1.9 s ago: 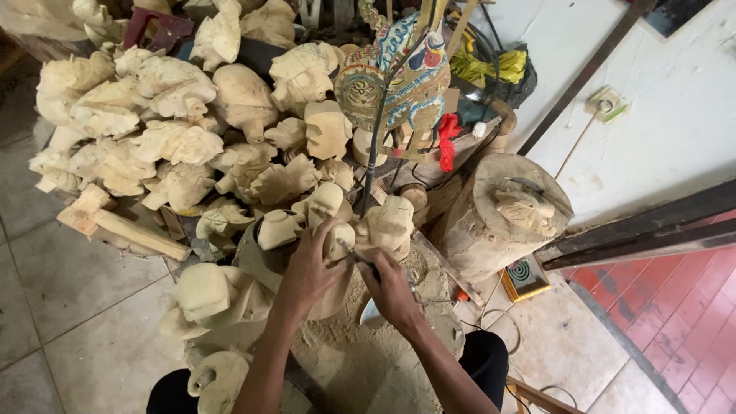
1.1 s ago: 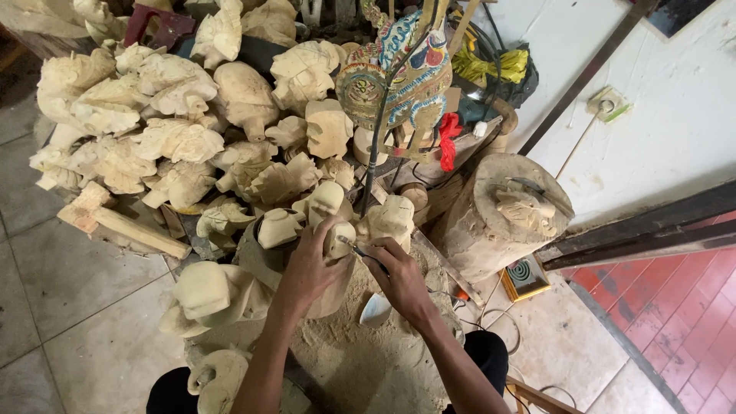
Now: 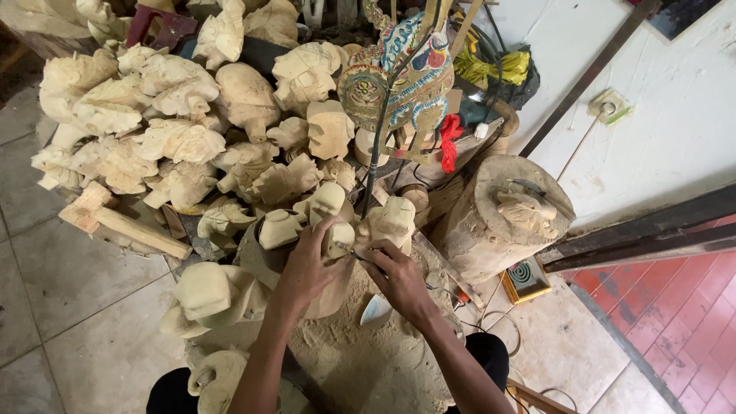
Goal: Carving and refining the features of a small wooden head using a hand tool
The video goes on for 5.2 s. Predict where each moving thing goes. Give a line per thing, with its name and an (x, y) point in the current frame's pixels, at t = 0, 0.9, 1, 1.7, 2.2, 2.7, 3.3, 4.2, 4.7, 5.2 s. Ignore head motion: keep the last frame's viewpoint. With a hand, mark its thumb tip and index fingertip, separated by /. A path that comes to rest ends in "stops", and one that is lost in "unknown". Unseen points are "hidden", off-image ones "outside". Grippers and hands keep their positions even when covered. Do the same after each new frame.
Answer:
small pale wooden head: (338, 239) (336, 238) (335, 239) (337, 237) (338, 236) (337, 236) (333, 238) (332, 245) (321, 243) (331, 241)
left hand: (346, 255)/(338, 212) (346, 255)/(330, 214) (345, 254)/(328, 213) (352, 255)/(335, 213) (350, 252)/(336, 211) (344, 254)/(329, 209) (345, 255)/(332, 213) (347, 258)/(331, 217) (336, 256)/(299, 227) (347, 259)/(319, 218)

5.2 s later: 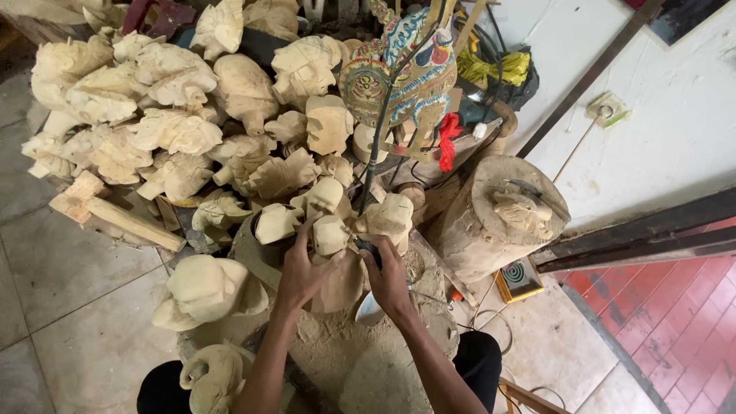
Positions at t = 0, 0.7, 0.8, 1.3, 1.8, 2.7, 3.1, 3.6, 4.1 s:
left hand: (344, 254)/(318, 212) (346, 250)/(323, 210) (347, 250)/(323, 210) (347, 249)/(322, 211) (348, 249)/(322, 211) (356, 266)/(323, 211) stops
right hand: (361, 250)/(361, 242) (358, 251)/(360, 249) (358, 252)/(359, 249) (363, 254)/(363, 252) (360, 253)/(360, 250) (353, 257)/(356, 254) stops

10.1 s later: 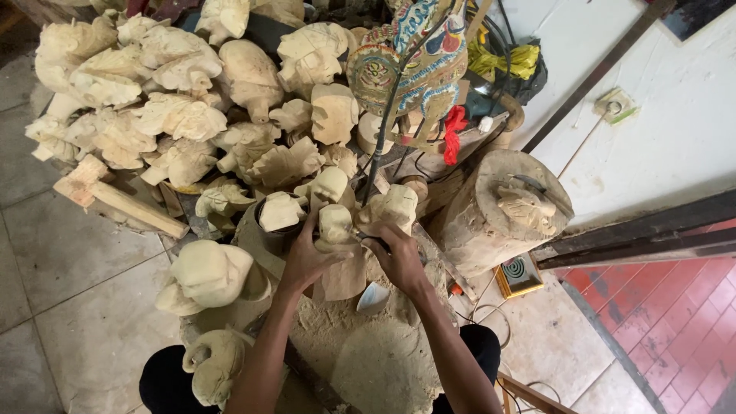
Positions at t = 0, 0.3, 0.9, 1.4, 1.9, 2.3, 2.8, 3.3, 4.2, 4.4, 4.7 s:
right hand: (363, 244)/(364, 237) (362, 243)/(366, 239) (363, 240)/(363, 232) (362, 239)/(364, 231) (362, 235)/(367, 229) (360, 245)/(362, 238) (358, 246)/(359, 239) (354, 248)/(359, 241) (356, 238)/(354, 235) stops

